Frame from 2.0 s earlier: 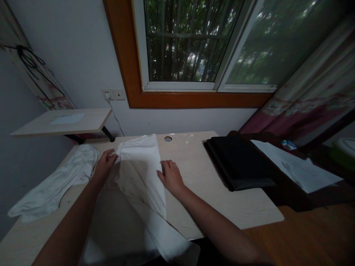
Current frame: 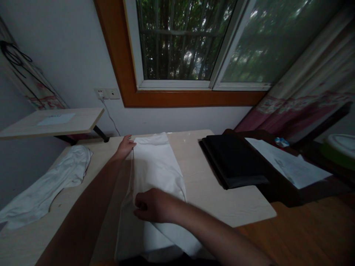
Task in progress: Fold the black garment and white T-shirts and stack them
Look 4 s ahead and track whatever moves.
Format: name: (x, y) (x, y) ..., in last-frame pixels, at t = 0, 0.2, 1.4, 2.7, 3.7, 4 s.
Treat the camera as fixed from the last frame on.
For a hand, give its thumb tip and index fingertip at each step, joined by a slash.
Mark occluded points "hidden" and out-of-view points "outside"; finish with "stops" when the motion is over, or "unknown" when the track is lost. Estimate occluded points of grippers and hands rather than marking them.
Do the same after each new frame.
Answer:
white T-shirt: (155, 189) (155, 189) (152, 197) stops
left hand: (136, 143)/(132, 135) (135, 144)/(132, 137) (134, 141)/(131, 136) (146, 157)/(147, 149) (142, 154)/(141, 145) (140, 154)/(142, 147)
right hand: (136, 215)/(138, 211) (132, 217)/(134, 213) (130, 182)/(123, 182) (149, 156)/(149, 147) (165, 151)/(166, 143) (169, 162)/(167, 154)

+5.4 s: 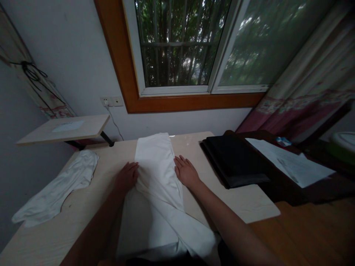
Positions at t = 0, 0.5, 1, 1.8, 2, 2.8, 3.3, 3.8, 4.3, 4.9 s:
white T-shirt: (156, 194) (157, 191) (157, 192) (156, 192) (157, 192) (160, 189) (161, 188) (161, 184) (162, 182) (162, 186)
left hand: (137, 171)/(141, 167) (137, 162)/(141, 159) (137, 162)/(141, 157) (138, 179)/(141, 172) (138, 178)/(141, 171) (139, 170)/(143, 163) (138, 166)/(143, 158) (141, 157)/(145, 149) (141, 156)/(145, 148) (135, 176)/(139, 170)
right hand: (177, 168)/(174, 160) (174, 158)/(172, 152) (173, 156)/(171, 150) (177, 174)/(175, 174) (178, 173)/(176, 175) (176, 160)/(177, 155) (176, 157)/(173, 152) (176, 149)/(173, 145) (176, 151)/(175, 148) (194, 179)/(192, 175)

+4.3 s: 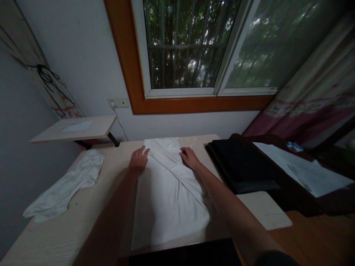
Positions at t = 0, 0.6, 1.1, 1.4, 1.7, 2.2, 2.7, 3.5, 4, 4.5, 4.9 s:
left hand: (146, 157)/(150, 150) (140, 177)/(144, 171) (140, 180)/(144, 172) (139, 177)/(143, 169) (140, 178)/(144, 170) (153, 192)/(158, 189) (134, 197)/(142, 194) (134, 221)/(137, 221) (139, 228)/(138, 234) (140, 223)/(130, 234) (138, 185)/(137, 177)
right hand: (181, 153)/(180, 150) (199, 182)/(197, 178) (190, 188)/(188, 180) (187, 183)/(185, 176) (185, 182)/(184, 175) (166, 209)/(160, 196) (200, 213)/(191, 202) (207, 227)/(201, 230) (196, 211)/(192, 205) (195, 216)/(203, 219) (188, 181)/(185, 175)

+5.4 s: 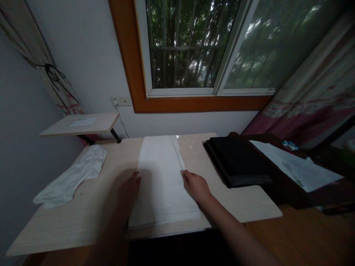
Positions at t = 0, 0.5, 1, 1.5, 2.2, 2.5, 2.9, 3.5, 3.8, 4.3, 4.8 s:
left hand: (139, 178)/(137, 173) (138, 180)/(138, 178) (137, 181)/(138, 179) (136, 180)/(137, 177) (140, 183)/(140, 177) (137, 187)/(138, 186) (140, 194)/(142, 195) (135, 203)/(136, 206) (135, 204)/(135, 208) (132, 190)/(134, 194) (158, 170)/(158, 160)
right hand: (186, 177)/(184, 175) (167, 168)/(166, 160) (183, 156)/(183, 151) (176, 159)/(179, 155) (182, 165)/(183, 160) (184, 167)/(183, 162) (190, 173)/(186, 170) (166, 171)/(166, 162) (173, 164)/(174, 155) (179, 169)/(181, 159) unknown

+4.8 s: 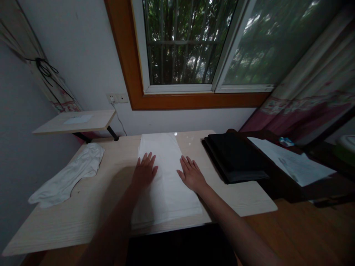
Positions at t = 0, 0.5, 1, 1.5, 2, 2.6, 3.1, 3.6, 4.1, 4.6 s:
left hand: (156, 168)/(156, 157) (158, 181)/(158, 169) (148, 187)/(147, 173) (130, 186)/(136, 175) (134, 187)/(144, 180) (136, 193)/(142, 189) (139, 190)/(141, 198) (141, 189)/(141, 182) (138, 173)/(139, 174) (143, 187)/(137, 171)

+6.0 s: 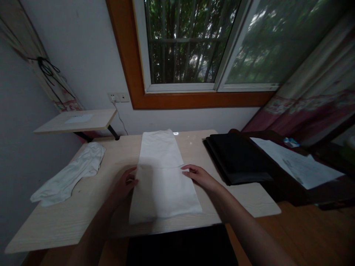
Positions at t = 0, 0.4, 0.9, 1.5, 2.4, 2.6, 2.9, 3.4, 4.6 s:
white T-shirt: (162, 177) (161, 178) (162, 186) (159, 166) (163, 192) (163, 193) (163, 193) (163, 190) (163, 183)
left hand: (138, 180)/(136, 169) (137, 185)/(136, 171) (133, 191)/(137, 174) (138, 155)/(131, 145) (137, 183)/(138, 170) (139, 169)/(134, 159) (140, 162)/(134, 154) (138, 155)/(131, 143) (141, 153)/(137, 145)

